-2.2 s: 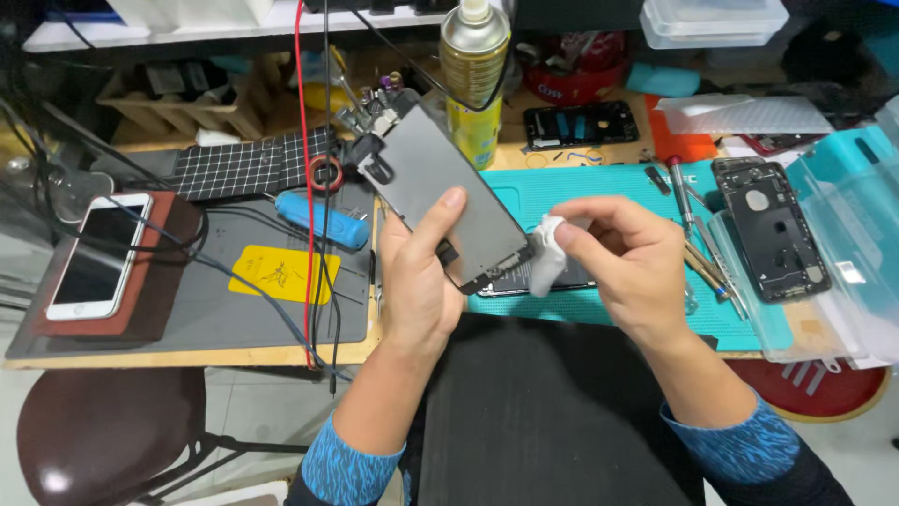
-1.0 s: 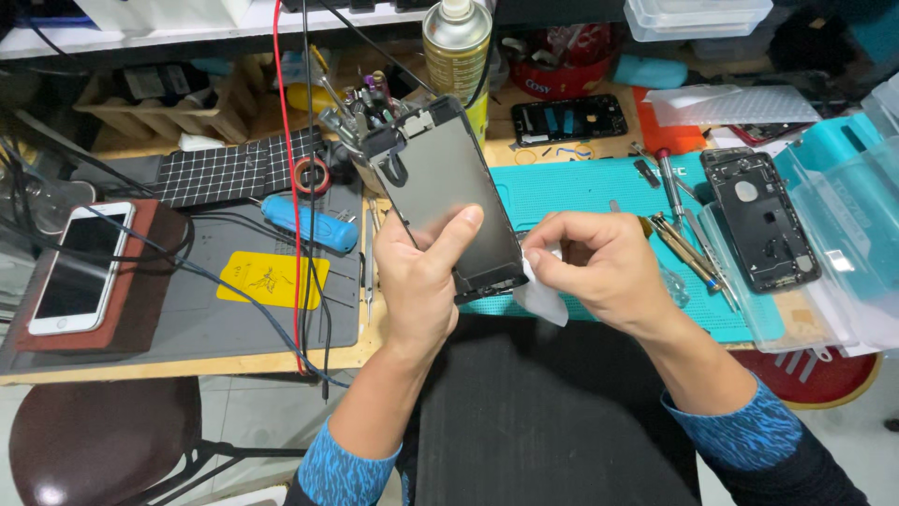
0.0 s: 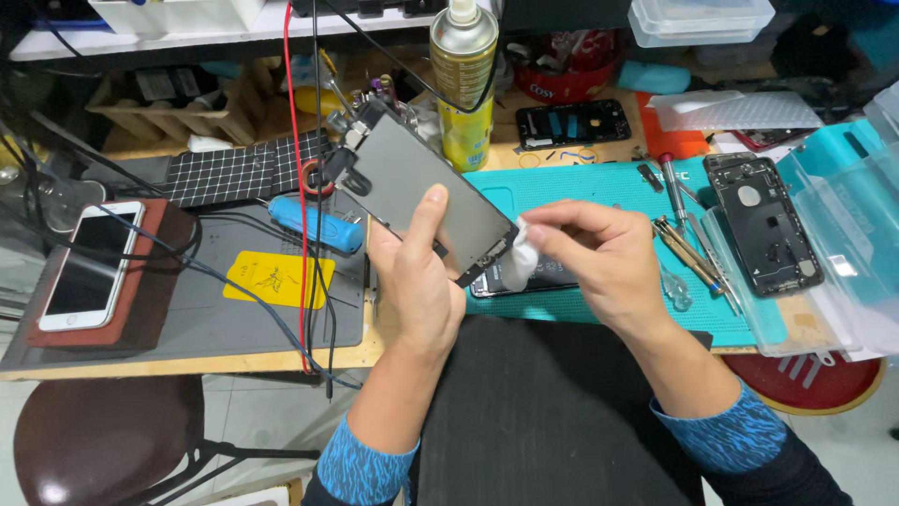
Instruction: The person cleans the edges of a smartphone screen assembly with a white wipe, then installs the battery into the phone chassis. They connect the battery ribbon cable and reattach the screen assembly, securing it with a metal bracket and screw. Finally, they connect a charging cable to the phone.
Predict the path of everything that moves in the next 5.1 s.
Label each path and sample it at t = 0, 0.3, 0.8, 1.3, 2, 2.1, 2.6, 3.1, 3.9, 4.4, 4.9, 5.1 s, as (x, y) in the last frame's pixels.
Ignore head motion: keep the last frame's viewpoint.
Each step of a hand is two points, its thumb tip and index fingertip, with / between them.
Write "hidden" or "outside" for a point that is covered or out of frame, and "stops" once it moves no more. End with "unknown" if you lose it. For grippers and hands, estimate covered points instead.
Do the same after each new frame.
smartphone screen assembly: (419, 193) (409, 185) (404, 206) (361, 193) (416, 190) (415, 192) (418, 194) (395, 189) (432, 203) (448, 202) (516, 231) (533, 249)
white wipe: (520, 259) (524, 270) (528, 242) (465, 244) (509, 261) (510, 257) (514, 268) (515, 270) (510, 256) (519, 250) (563, 207) (583, 191)
left hand: (437, 194)/(404, 165) (431, 196)/(392, 166) (397, 190)/(384, 165) (369, 190)/(364, 163) (447, 200)/(416, 172) (443, 202)/(407, 174) (444, 204)/(419, 175) (411, 191)/(388, 169) (445, 203)/(436, 177) (459, 194)/(452, 171) (534, 229)/(535, 208) (549, 246)/(546, 220)
right hand: (535, 233)/(527, 218) (519, 225)/(512, 230) (541, 202)/(534, 192) (487, 238)/(479, 211) (516, 240)/(516, 234) (522, 234)/(523, 230) (520, 246)/(516, 236) (526, 246)/(526, 239) (517, 248)/(515, 237) (523, 239)/(524, 228) (565, 199)/(571, 189) (585, 182)/(592, 173)

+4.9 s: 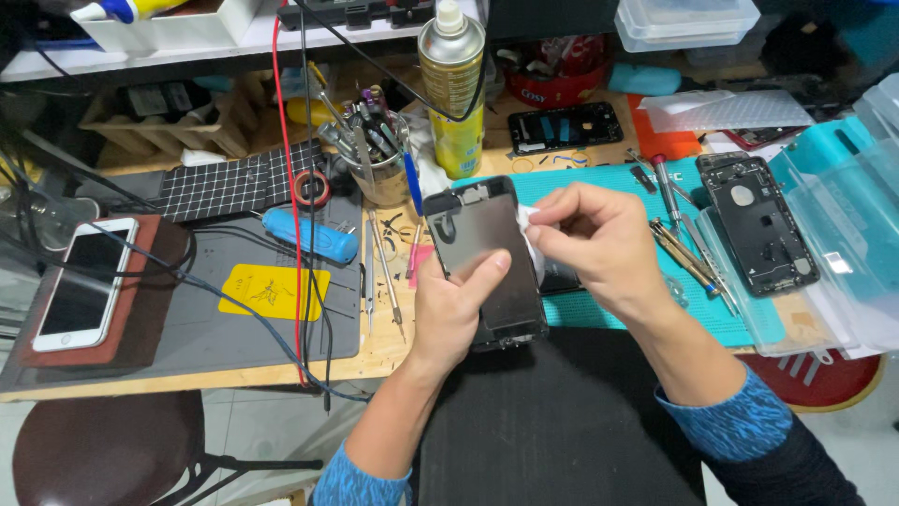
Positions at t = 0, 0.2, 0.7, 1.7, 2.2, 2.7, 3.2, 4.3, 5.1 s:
smartphone screen assembly: (486, 263) (503, 282) (502, 289) (527, 292) (537, 304) (529, 295) (496, 198) (707, 152) (883, 99)
white wipe: (531, 239) (550, 222) (549, 226) (561, 232) (589, 255) (583, 227) (600, 236) (801, 188) outside
left hand: (503, 261)/(505, 239) (519, 279)/(515, 251) (520, 291)/(523, 281) (539, 297)/(536, 285) (544, 314)/(549, 289) (535, 296)/(542, 258) (537, 179)/(502, 121) (673, 117)/(722, 52) (851, 41)/outside
right hand: (533, 231)/(538, 221) (552, 214)/(558, 205) (557, 221)/(555, 206) (560, 235)/(557, 221) (565, 227)/(550, 221) (569, 210)/(555, 209) (593, 184)/(587, 186) (829, 155)/(792, 166) outside

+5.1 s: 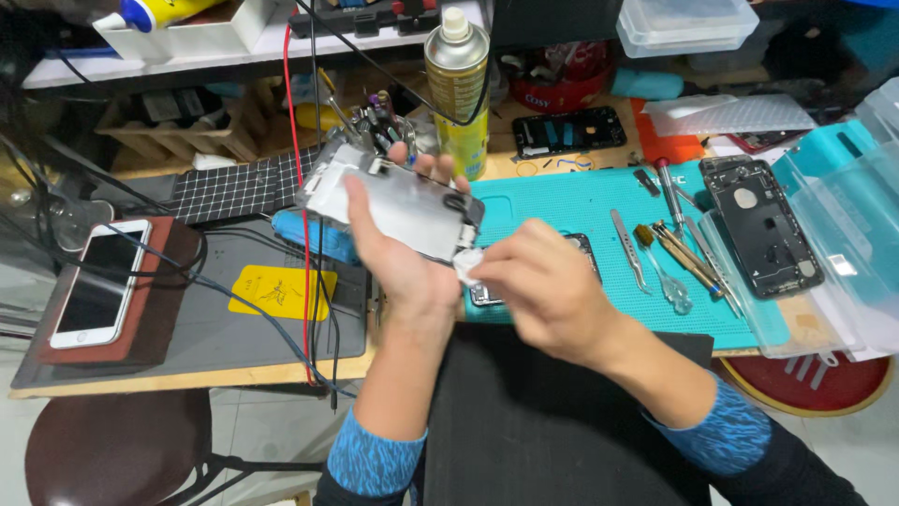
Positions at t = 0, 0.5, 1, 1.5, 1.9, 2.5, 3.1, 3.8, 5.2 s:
smartphone screen assembly: (392, 202) (277, 229) (334, 234) (407, 221) (482, 248) (597, 257) (688, 282) (724, 331) (880, 341)
white wipe: (468, 264) (338, 310) (444, 265) (519, 274) (554, 295) (663, 244) (839, 314) (824, 375) outside
left hand: (343, 174)/(399, 147) (227, 216)/(278, 166) (288, 223)/(343, 164) (412, 216)/(426, 168) (515, 258)/(500, 218) (627, 266)/(621, 223) (641, 242)/(698, 230) (677, 315)/(736, 280) (820, 305)/outside
right hand: (494, 286)/(484, 272) (384, 308)/(376, 294) (468, 238)/(462, 229) (533, 245)/(516, 243) (556, 268)/(549, 257) (652, 206)/(634, 217) (763, 300)/(775, 289) (756, 347)/(759, 339) outside

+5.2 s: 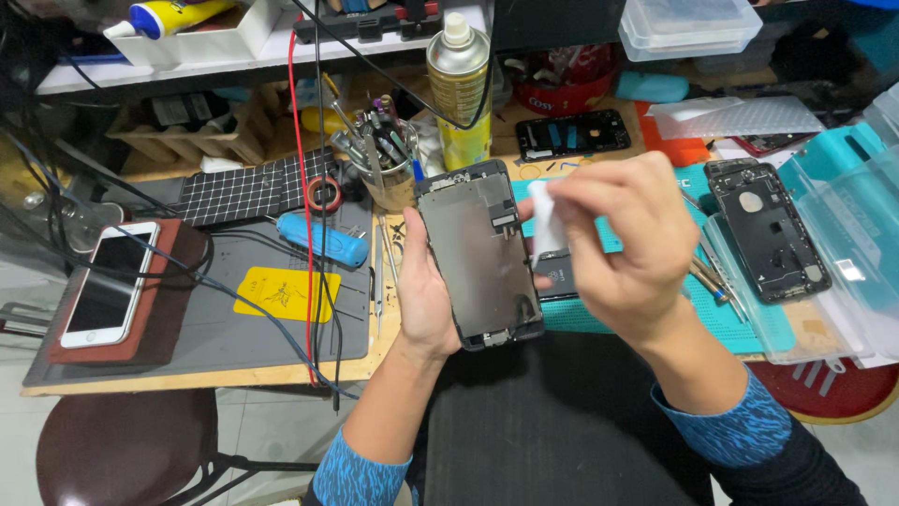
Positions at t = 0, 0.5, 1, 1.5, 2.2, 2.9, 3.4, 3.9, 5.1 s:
smartphone screen assembly: (479, 254) (553, 265) (592, 256) (688, 244) (872, 147) (755, 207) (743, 209) (774, 225) (777, 218)
white wipe: (545, 218) (734, 227) (836, 236) outside outside outside stops
small brush with clear handle: outside outside outside outside outside outside outside outside (884, 200)
left hand: (403, 207)/(501, 182) (478, 214)/(584, 201) (519, 209)/(627, 191) (642, 183)/(722, 173) (886, 127)/(878, 115) (762, 179)/(747, 166) (743, 177)/(723, 164) (766, 190)/(760, 164) (786, 188)/(758, 178)
right hand: (567, 197)/(562, 187) (674, 200)/(678, 200) (692, 223)/(698, 214) (726, 248)/(726, 234) outside outside outside outside (860, 196)/(870, 186)

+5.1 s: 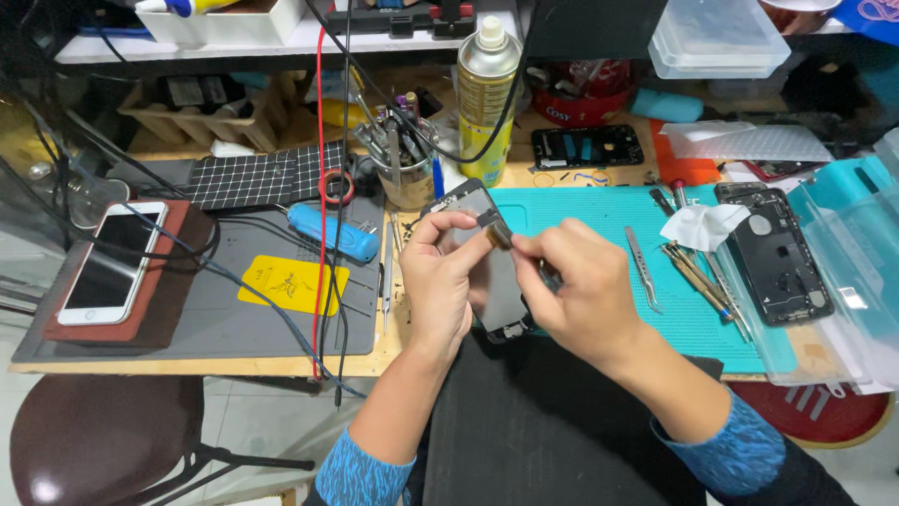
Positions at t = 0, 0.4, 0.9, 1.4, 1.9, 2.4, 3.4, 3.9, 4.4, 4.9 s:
smartphone screen assembly: (482, 261) (485, 258) (479, 256) (475, 253) (478, 250) (474, 248) (473, 254) (527, 250) (570, 219) (586, 219)
small brush with clear handle: (525, 256) (541, 237) (516, 249) (523, 241) (520, 244) (513, 252) (651, 223) (655, 265) stops
left hand: (489, 233)/(468, 222) (487, 230)/(465, 222) (483, 227)/(464, 221) (481, 221)/(461, 220) (487, 223)/(466, 220) (483, 215)/(463, 213) (478, 242)/(481, 224) (552, 239)/(555, 239) (536, 176)/(557, 158) (521, 187)/(551, 170)
right hand: (517, 249)/(520, 241) (528, 239)/(536, 237) (511, 249)/(516, 244) (510, 244)/(517, 240) (513, 237)/(525, 237) (507, 244)/(517, 243) (653, 232)/(668, 220) (593, 223)/(584, 208) (636, 186)/(627, 196) (663, 188)/(651, 191)

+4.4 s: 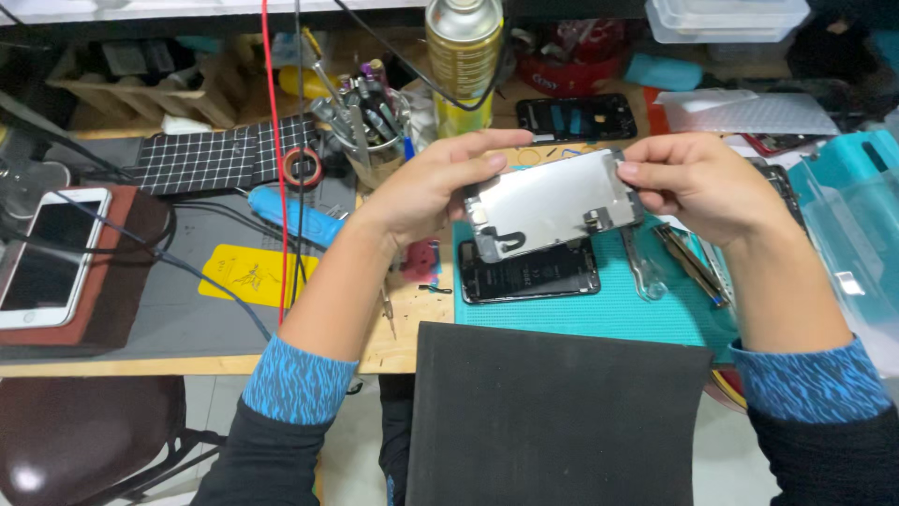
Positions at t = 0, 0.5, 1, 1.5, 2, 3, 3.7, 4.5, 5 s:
smartphone screen assembly: (552, 205) (570, 206) (556, 159) (502, 145) (487, 181) (438, 192) (458, 195) stops
white wipe: (687, 230) (687, 230) (687, 230) (687, 230) (687, 230) (680, 215) (499, 215) (514, 236) (516, 250)
left hand: (510, 159)/(536, 136) (494, 172)/(529, 151) (517, 164)/(548, 160) (471, 157)/(508, 145) (485, 208)/(501, 152) (469, 220)/(473, 178) (508, 269)/(511, 226) (437, 189)/(502, 190) (440, 188)/(503, 190)
right hand: (626, 167)/(616, 177) (656, 169)/(642, 172) (638, 114)/(634, 110) (500, 219)/(491, 189) (496, 231)/(493, 225) (700, 210)/(721, 179) (515, 254)/(506, 240) (546, 270)/(524, 249) (549, 273)/(533, 257)

